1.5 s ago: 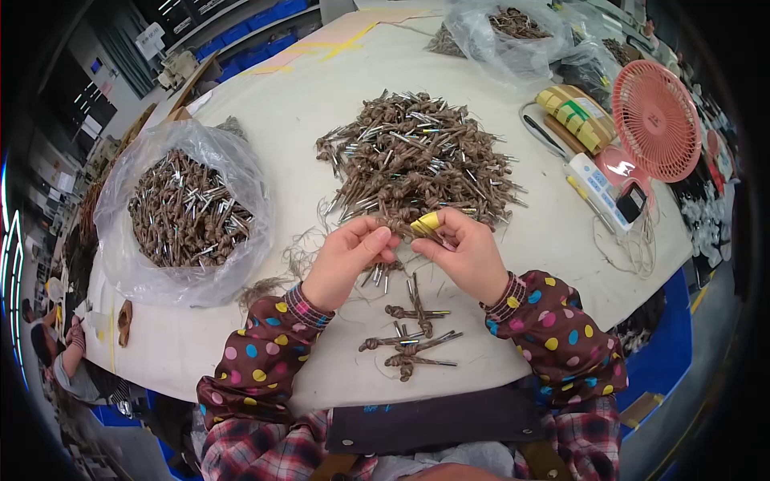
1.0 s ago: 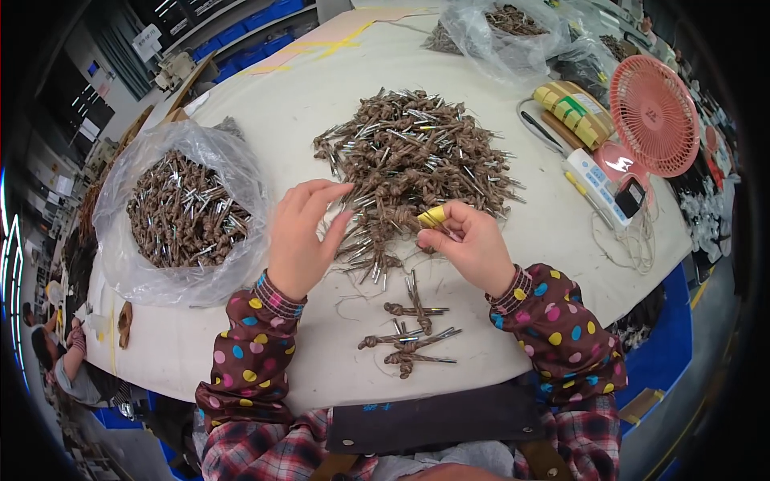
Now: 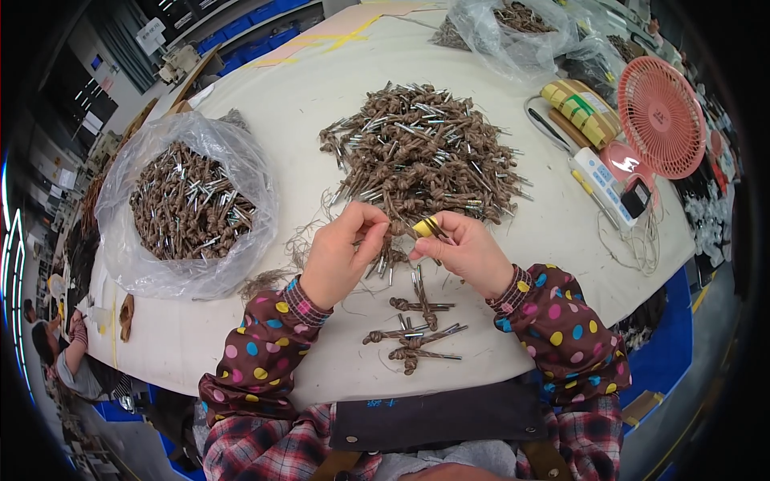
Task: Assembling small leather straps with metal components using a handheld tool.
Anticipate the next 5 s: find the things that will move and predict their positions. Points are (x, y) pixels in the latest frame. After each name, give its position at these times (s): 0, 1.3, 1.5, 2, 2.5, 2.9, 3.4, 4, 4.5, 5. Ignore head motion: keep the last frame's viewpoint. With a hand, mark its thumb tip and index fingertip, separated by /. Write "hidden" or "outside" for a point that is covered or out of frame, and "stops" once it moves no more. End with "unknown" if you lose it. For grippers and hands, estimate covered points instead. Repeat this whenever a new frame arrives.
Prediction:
small metal thread snips: (440, 237) (412, 239) (406, 239) (409, 238) (440, 243) (450, 238) (443, 242) (439, 237) (421, 236) (414, 242)
knotted brown cord with metal tips: (398, 227) (396, 239) (398, 242) (397, 243) (405, 236) (412, 226) (409, 225) (404, 232) (404, 247) (405, 247)
left hand: (381, 227)/(378, 220) (386, 243)/(382, 237) (388, 243)/(384, 237) (388, 241)/(383, 237) (386, 236)/(382, 228) (375, 226)/(373, 201) (395, 234)/(397, 221) (385, 233)/(386, 227) (388, 239)/(390, 234) (392, 248)/(397, 243)
right hand: (418, 244)/(418, 239) (414, 245)/(423, 234) (416, 247)/(429, 234) (415, 250)/(431, 233) (416, 253)/(423, 226) (430, 238)/(435, 217) (420, 244)/(425, 226) (418, 240)/(418, 246) (420, 246)/(438, 230) (422, 252)/(437, 239)

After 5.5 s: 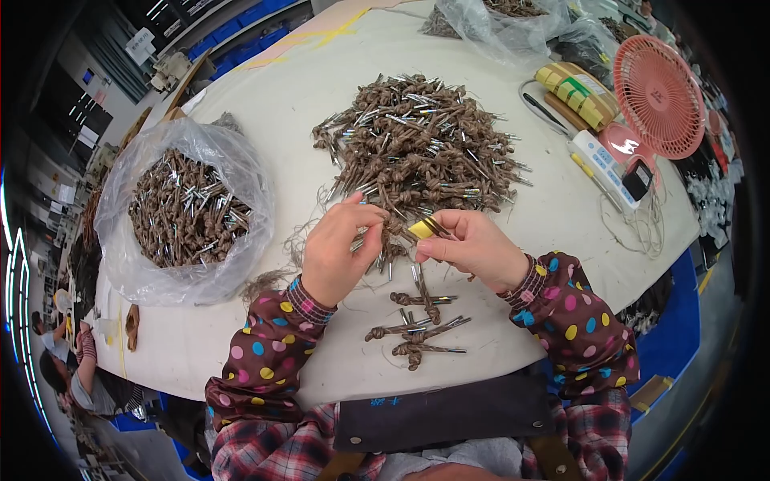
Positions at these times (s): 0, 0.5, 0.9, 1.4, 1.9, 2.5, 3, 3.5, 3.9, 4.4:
small metal thread snips: (440, 233) (448, 240) (434, 256) (439, 262) (442, 256) (437, 257) (439, 246) (455, 225) (486, 194) (460, 224)
knotted brown cord with metal tips: (395, 226) (402, 227) (406, 244) (397, 273) (396, 260) (401, 267) (401, 265) (410, 240) (406, 229) (417, 253)
left hand: (375, 224)/(376, 218) (385, 239)/(386, 212) (404, 249)/(406, 231) (401, 260)/(402, 263) (397, 240)/(396, 242) (406, 251)/(401, 251) (402, 244)/(403, 242) (410, 255)/(401, 205) (400, 242)/(393, 199) (399, 245)/(426, 237)
right hand: (421, 243)/(416, 232) (446, 240)/(443, 224) (440, 250)/(438, 239) (435, 259)/(430, 247) (419, 266)/(440, 250) (420, 264)/(440, 254) (414, 255)/(430, 220) (433, 227)/(437, 201) (472, 192)/(480, 172) (432, 235)/(428, 197)

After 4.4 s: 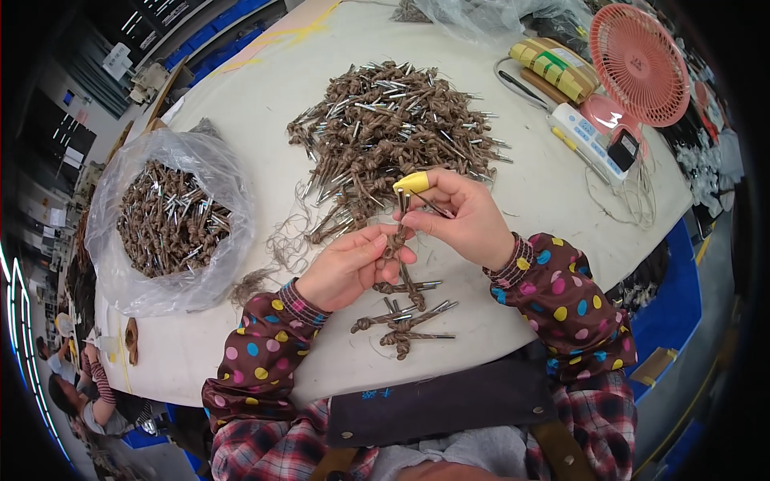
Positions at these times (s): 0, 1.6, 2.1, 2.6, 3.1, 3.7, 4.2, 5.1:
small metal thread snips: (436, 207) (431, 240) (432, 241) (432, 244) (441, 215) (418, 302) (431, 244) (384, 220)
knotted brown cord with metal tips: (395, 240) (394, 250) (395, 255) (392, 258) (414, 248) (387, 312) (386, 322) (386, 322)
knotted brown cord with metal tips: hidden hidden hidden hidden hidden (372, 234) (373, 235) (380, 276)
left hand: (376, 233)/(403, 224) (385, 241)/(385, 237) (389, 245)/(389, 241) (389, 248)/(387, 243) (329, 219)/(329, 208) (316, 290)/(311, 283) (374, 218)/(350, 204) (342, 259)/(345, 251)
right hand: (407, 221)/(401, 182) (411, 248)/(426, 235) (410, 251)/(429, 242) (409, 255)/(429, 244) (418, 225)/(422, 210) (408, 317)/(406, 293) (412, 254)/(411, 237) (388, 232)/(392, 206)

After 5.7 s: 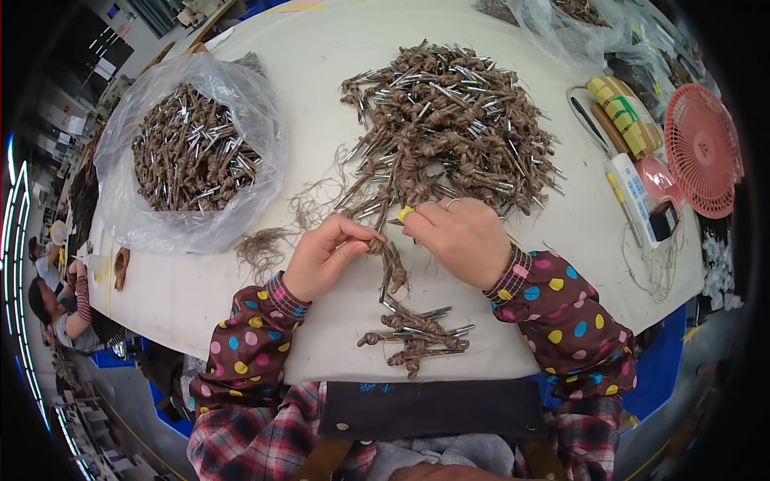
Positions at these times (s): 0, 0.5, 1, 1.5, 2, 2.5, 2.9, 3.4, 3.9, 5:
small metal thread snips: (404, 224) (419, 237) (450, 220) (439, 228) (443, 237) (443, 231) (398, 236) (418, 201) (451, 197) (484, 229)
knotted brown cord with metal tips: (377, 245) (378, 220) (382, 214) (385, 252) (371, 217) (360, 215) (360, 225) (335, 227) (336, 219) (443, 222)
knotted brown cord with metal tips: (396, 275) (395, 237) (414, 225) (416, 261) (422, 237) (408, 237) (402, 262) (393, 265) stops
left hand: (360, 245)/(366, 236) (362, 219)/(372, 205) (373, 208)/(381, 208) (398, 260)/(407, 246) (368, 223)/(365, 217) (350, 218)/(361, 222) (347, 218)/(358, 221) (332, 205)/(347, 214) (357, 216)/(363, 217) (431, 249)/(430, 230)
right hand: (418, 235)/(419, 220) (400, 254)/(402, 211) (439, 230)/(434, 203) (416, 235)/(417, 216) (420, 242)/(416, 222) (427, 236)/(437, 199) (393, 246)/(402, 226) (401, 226)/(417, 177) (425, 208)/(431, 168) (466, 222)/(465, 216)

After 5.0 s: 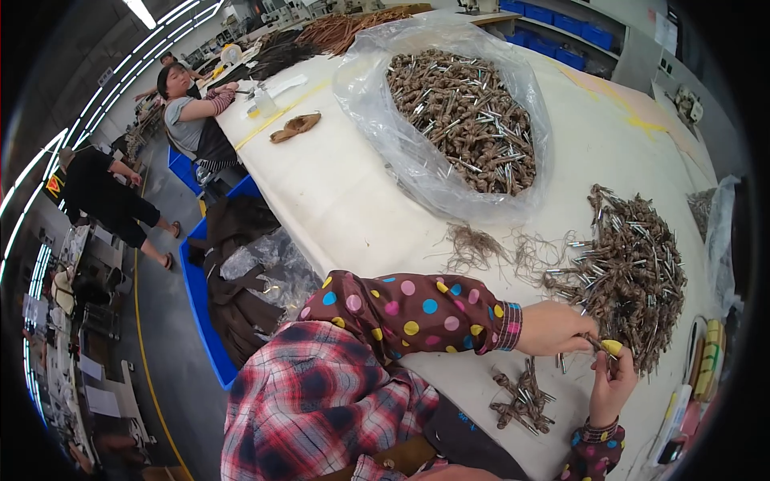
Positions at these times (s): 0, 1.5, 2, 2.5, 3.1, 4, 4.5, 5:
small metal thread snips: (608, 367) (605, 364) (605, 362) (605, 360) (588, 357) (586, 343) (591, 336) (588, 335)
knotted brown cord with metal tips: (594, 342) (590, 348) (596, 349) (591, 341) (578, 340) (577, 335) stops
left hand: (580, 353)/(583, 340) (578, 342)/(572, 335) (581, 340)/(591, 325) (570, 315)/(584, 303) (568, 327)/(580, 328) (570, 329)/(574, 324) stops
right hand: (603, 353)/(605, 349) (593, 356)/(600, 342) (600, 358)/(608, 342) (593, 350)/(598, 334) (576, 352)/(593, 326) (580, 347)/(598, 353) (585, 346)/(604, 349) (584, 345)/(604, 348)

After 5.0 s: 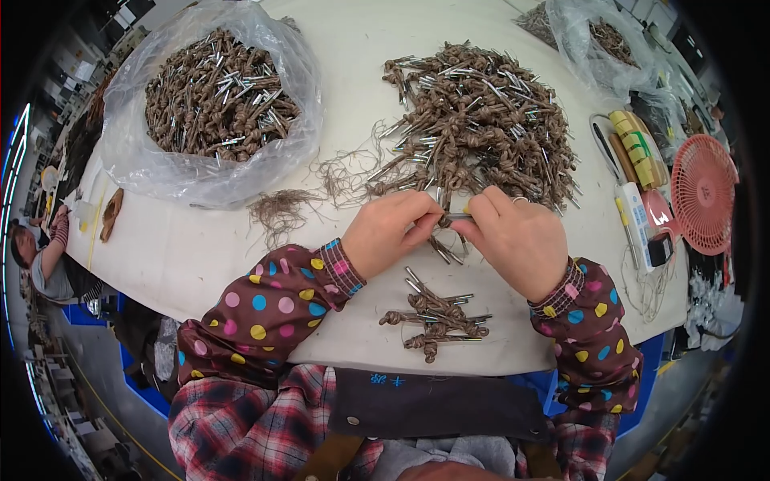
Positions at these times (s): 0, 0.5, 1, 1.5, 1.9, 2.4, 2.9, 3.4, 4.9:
small metal thread snips: (457, 216) (472, 221) (486, 226) (503, 229) (502, 233) (507, 227) (513, 222) (518, 217) (484, 225)
knotted brown cord with metal tips: (444, 220) (446, 222) (442, 213) (482, 214) (478, 216) (497, 213) (492, 216) (494, 217) (462, 218)
left hand: (430, 218)/(435, 212) (436, 222)/(434, 215) (433, 208)/(429, 203) (460, 206)/(467, 202) (460, 216)/(467, 219) (454, 209)/(450, 215) (475, 225)/(476, 206) (476, 239)/(476, 223) (440, 214)/(457, 202)

